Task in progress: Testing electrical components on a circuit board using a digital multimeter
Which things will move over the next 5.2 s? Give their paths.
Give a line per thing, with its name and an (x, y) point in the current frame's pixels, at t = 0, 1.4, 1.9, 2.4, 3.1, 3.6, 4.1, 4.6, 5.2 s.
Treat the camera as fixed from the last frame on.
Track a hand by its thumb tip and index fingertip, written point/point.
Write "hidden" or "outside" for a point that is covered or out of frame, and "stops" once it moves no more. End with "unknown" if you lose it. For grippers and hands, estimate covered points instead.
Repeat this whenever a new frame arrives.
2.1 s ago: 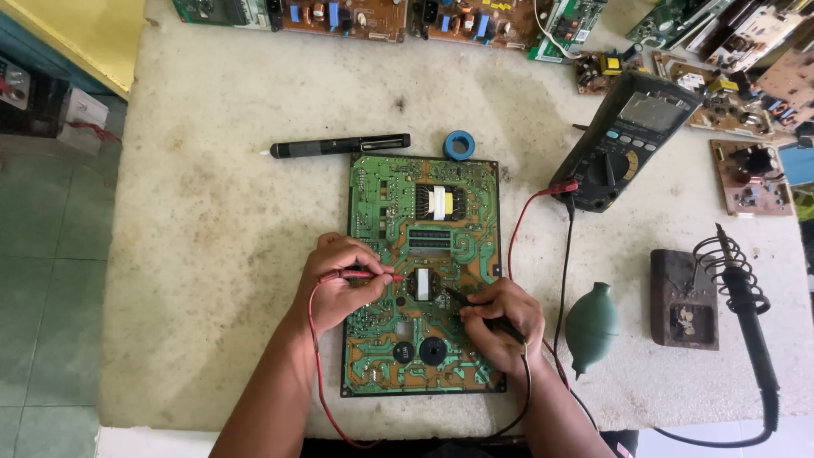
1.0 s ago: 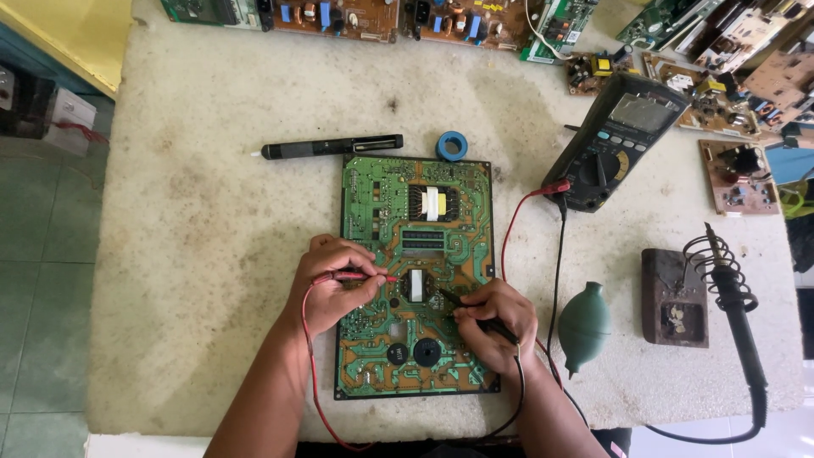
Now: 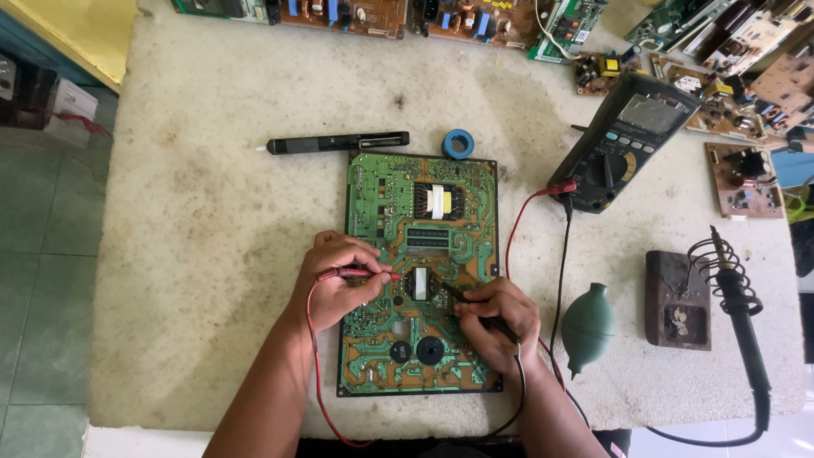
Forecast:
black multimeter test probe: (474, 307) (473, 287) (473, 287) (474, 287) (473, 287) (473, 287) (473, 288) (473, 287) hidden
right hand: (460, 305)/(468, 314) (462, 290)/(470, 294) (461, 287)/(470, 293) (460, 288)/(469, 293) (461, 288)/(467, 292) (462, 287)/(469, 293) (459, 288)/(466, 293) (460, 289)/(467, 294) (464, 287)/(472, 292)

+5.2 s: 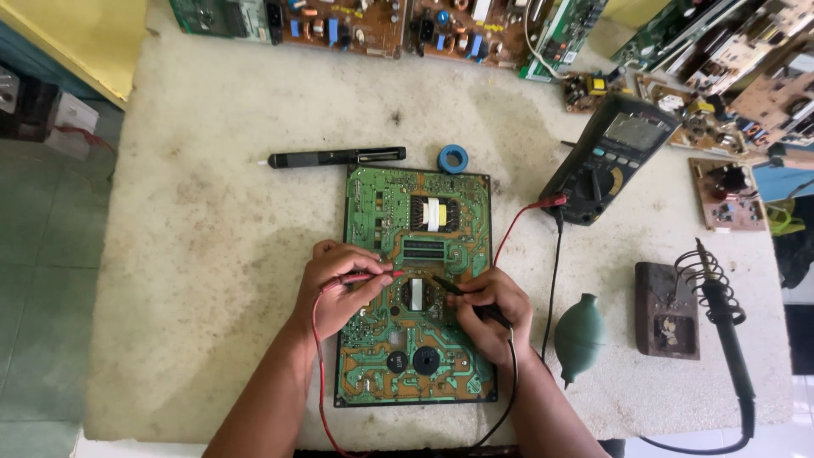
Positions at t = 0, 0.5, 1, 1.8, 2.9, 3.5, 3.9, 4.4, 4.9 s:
red multimeter test probe: (368, 276) (347, 249) (339, 250) (341, 419) (424, 432) outside hidden hidden hidden
black multimeter test probe: hidden hidden hidden outside outside outside outside outside (146, 457)
left hand: (388, 276)/(380, 274) (356, 251)/(353, 246) (351, 251)/(345, 249) (366, 405)/(373, 392) outside/(441, 457) outside outside outside/(436, 453) (186, 437)/(160, 447)
right hand: (458, 298)/(467, 302) outside outside outside outside outside outside outside outside

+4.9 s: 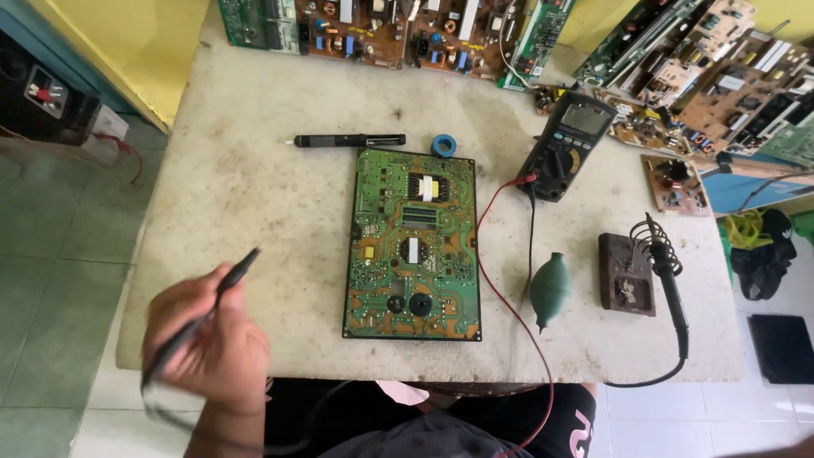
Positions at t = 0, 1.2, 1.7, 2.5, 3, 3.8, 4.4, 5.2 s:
black multimeter test probe: (219, 290) (363, 228) stops
left hand: (246, 283)/(229, 286) (387, 231)/(379, 223) (387, 233)/(383, 224) stops
right hand: (760, 382)/(766, 379) (460, 250)/(469, 248) (453, 259)/(460, 263) stops

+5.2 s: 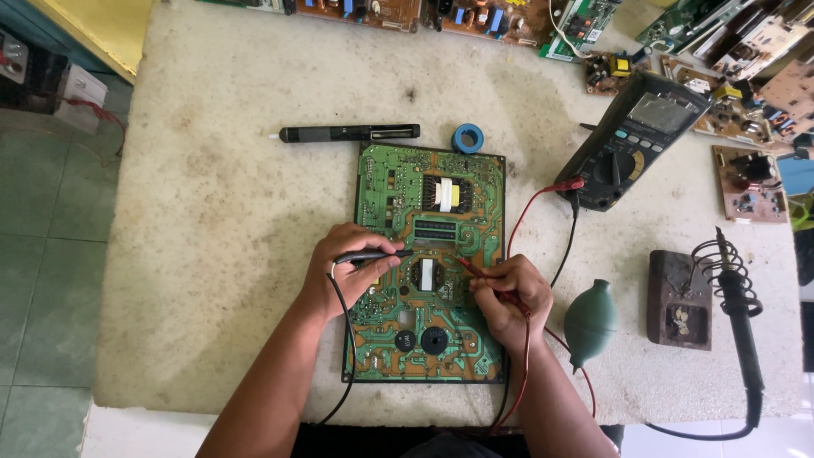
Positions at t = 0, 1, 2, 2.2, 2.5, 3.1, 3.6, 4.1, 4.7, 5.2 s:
red multimeter test probe: (487, 279) (488, 279) (489, 279) (489, 280) (490, 279) (489, 280) (495, 291) (463, 334) (456, 335) (456, 335)
black multimeter test probe: (373, 254) (298, 304) stops
left hand: (399, 259)/(396, 248) (324, 305)/(315, 301) stops
right hand: (479, 281)/(486, 288) (480, 282)/(486, 287) (481, 283)/(488, 289) (480, 281)/(488, 288) (480, 281)/(487, 288) (481, 281)/(487, 289) (482, 298)/(490, 308) (461, 341)/(476, 352) (455, 342)/(469, 352) (452, 341)/(472, 353)

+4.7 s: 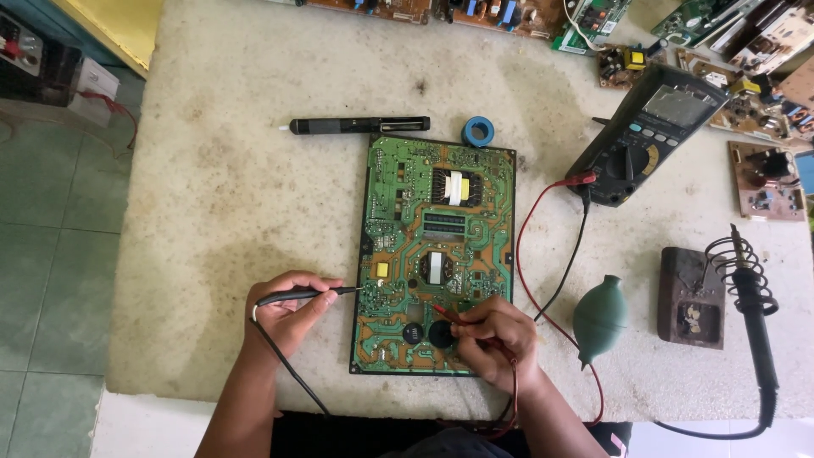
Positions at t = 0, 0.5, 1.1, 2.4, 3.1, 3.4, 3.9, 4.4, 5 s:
red multimeter test probe: (464, 326) (465, 326) (464, 325) (464, 327) (464, 326) (467, 325) (489, 323) (522, 328) (515, 319)
right hand: (463, 332)/(478, 343) (461, 332)/(480, 344) (463, 333)/(477, 344) (462, 332)/(479, 343) (463, 332)/(480, 344) (465, 331)/(483, 343) (490, 326)/(507, 345) (526, 330)/(538, 353) (512, 321)/(523, 345)

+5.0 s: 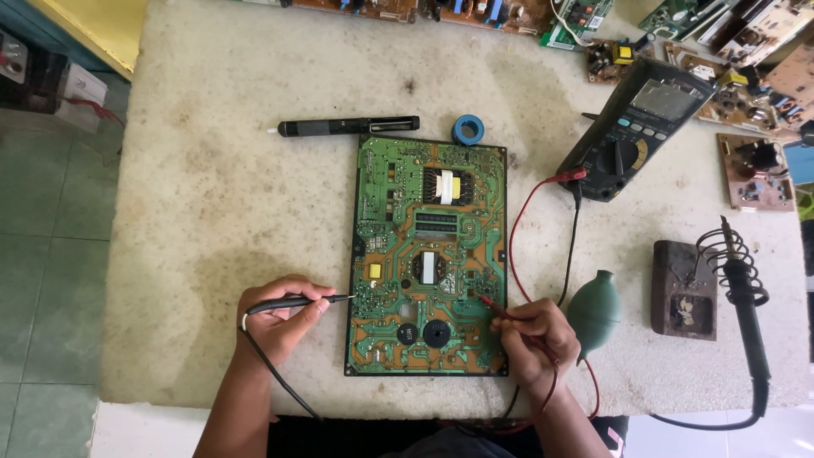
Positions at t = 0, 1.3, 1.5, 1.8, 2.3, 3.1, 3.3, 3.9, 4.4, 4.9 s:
red multimeter test probe: (509, 317) (506, 312) (506, 312) (506, 312) (506, 312) (513, 317) (509, 302) (490, 297) stops
right hand: (506, 319)/(516, 342) (502, 316)/(512, 339) (500, 315)/(512, 339) (504, 316)/(513, 339) (503, 317)/(512, 339) (512, 320)/(522, 340) (507, 307)/(515, 319) (482, 301)/(493, 306) stops

